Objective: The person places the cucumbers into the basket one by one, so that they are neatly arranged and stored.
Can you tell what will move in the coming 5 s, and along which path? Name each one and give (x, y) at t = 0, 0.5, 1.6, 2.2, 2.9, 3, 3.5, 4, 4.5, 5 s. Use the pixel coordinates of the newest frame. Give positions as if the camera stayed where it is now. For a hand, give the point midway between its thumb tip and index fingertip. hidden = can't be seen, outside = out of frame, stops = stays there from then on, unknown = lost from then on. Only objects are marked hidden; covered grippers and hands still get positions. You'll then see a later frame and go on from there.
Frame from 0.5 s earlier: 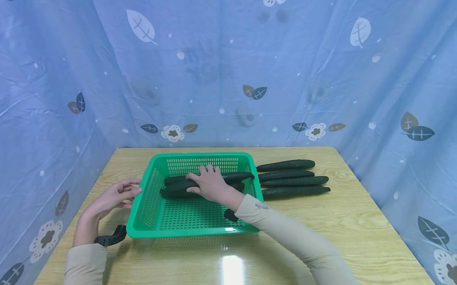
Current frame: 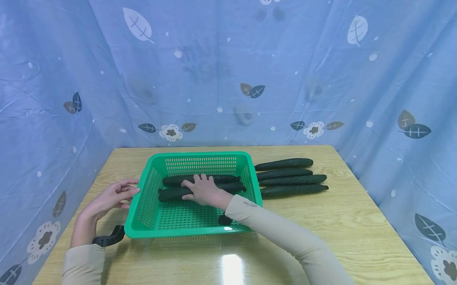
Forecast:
dark green cucumber: (201, 191) (201, 195) (203, 201) stops
right hand: (181, 192) (184, 198) (201, 188) (227, 171) (253, 170) (257, 170) (273, 177) (283, 187) (282, 193) (282, 193)

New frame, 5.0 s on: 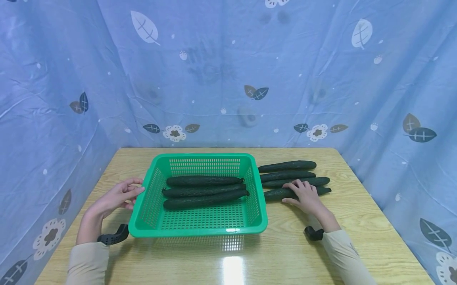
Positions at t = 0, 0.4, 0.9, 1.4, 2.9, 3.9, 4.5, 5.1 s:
dark green cucumber: (296, 192) (295, 191) (299, 186) (304, 177) (251, 172) (210, 183) (206, 195) (206, 201)
right hand: (284, 194) (287, 193) (291, 186) (294, 176) (236, 170) (194, 179) (192, 194) (198, 201)

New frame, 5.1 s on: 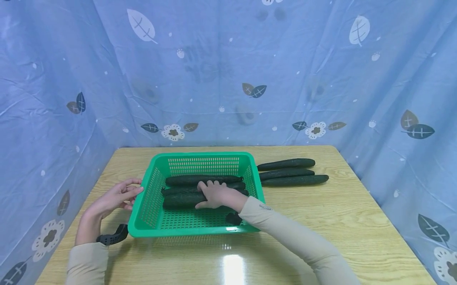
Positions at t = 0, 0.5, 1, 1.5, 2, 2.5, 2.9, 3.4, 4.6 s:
dark green cucumber: (205, 200) (204, 203) (205, 213) stops
right hand: (197, 201) (208, 203) (214, 204) (222, 192) (236, 184) (258, 179) (271, 179) (286, 180) (290, 182)

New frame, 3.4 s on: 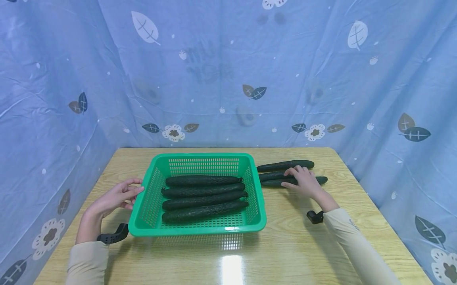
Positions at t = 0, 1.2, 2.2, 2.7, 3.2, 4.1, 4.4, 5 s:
dark green cucumber: (293, 182) (294, 182) (295, 168) (285, 164) (265, 171) (214, 192) (205, 199) (205, 207)
right hand: (285, 181) (289, 183) (288, 167) (275, 163) (252, 171) (203, 194) (192, 200) (193, 209)

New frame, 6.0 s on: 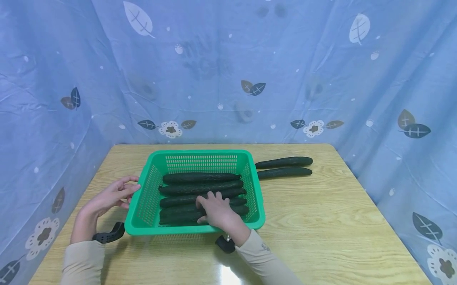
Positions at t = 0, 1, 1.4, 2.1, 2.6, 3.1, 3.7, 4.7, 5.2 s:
dark green cucumber: (283, 172) (283, 172) (283, 172) (283, 172) (283, 172) (283, 172) (284, 173) (289, 166) (293, 158)
right hand: (198, 217) (217, 199) (229, 196) (250, 183) (266, 173) (275, 172) (277, 174) (284, 166) (287, 157)

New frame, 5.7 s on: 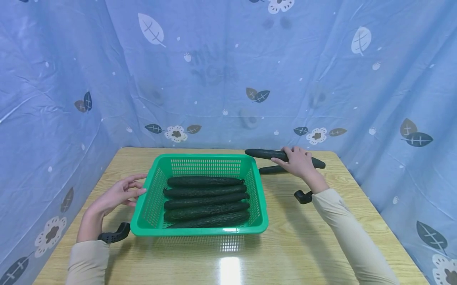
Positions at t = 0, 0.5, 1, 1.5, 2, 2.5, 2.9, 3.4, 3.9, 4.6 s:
dark green cucumber: (285, 157) (267, 154) (247, 154) (230, 158) (217, 166) (209, 174) (208, 180) stops
right hand: (279, 156) (260, 153) (240, 153) (222, 157) (208, 163) (201, 171) (203, 176) (205, 183) (210, 178) (220, 168)

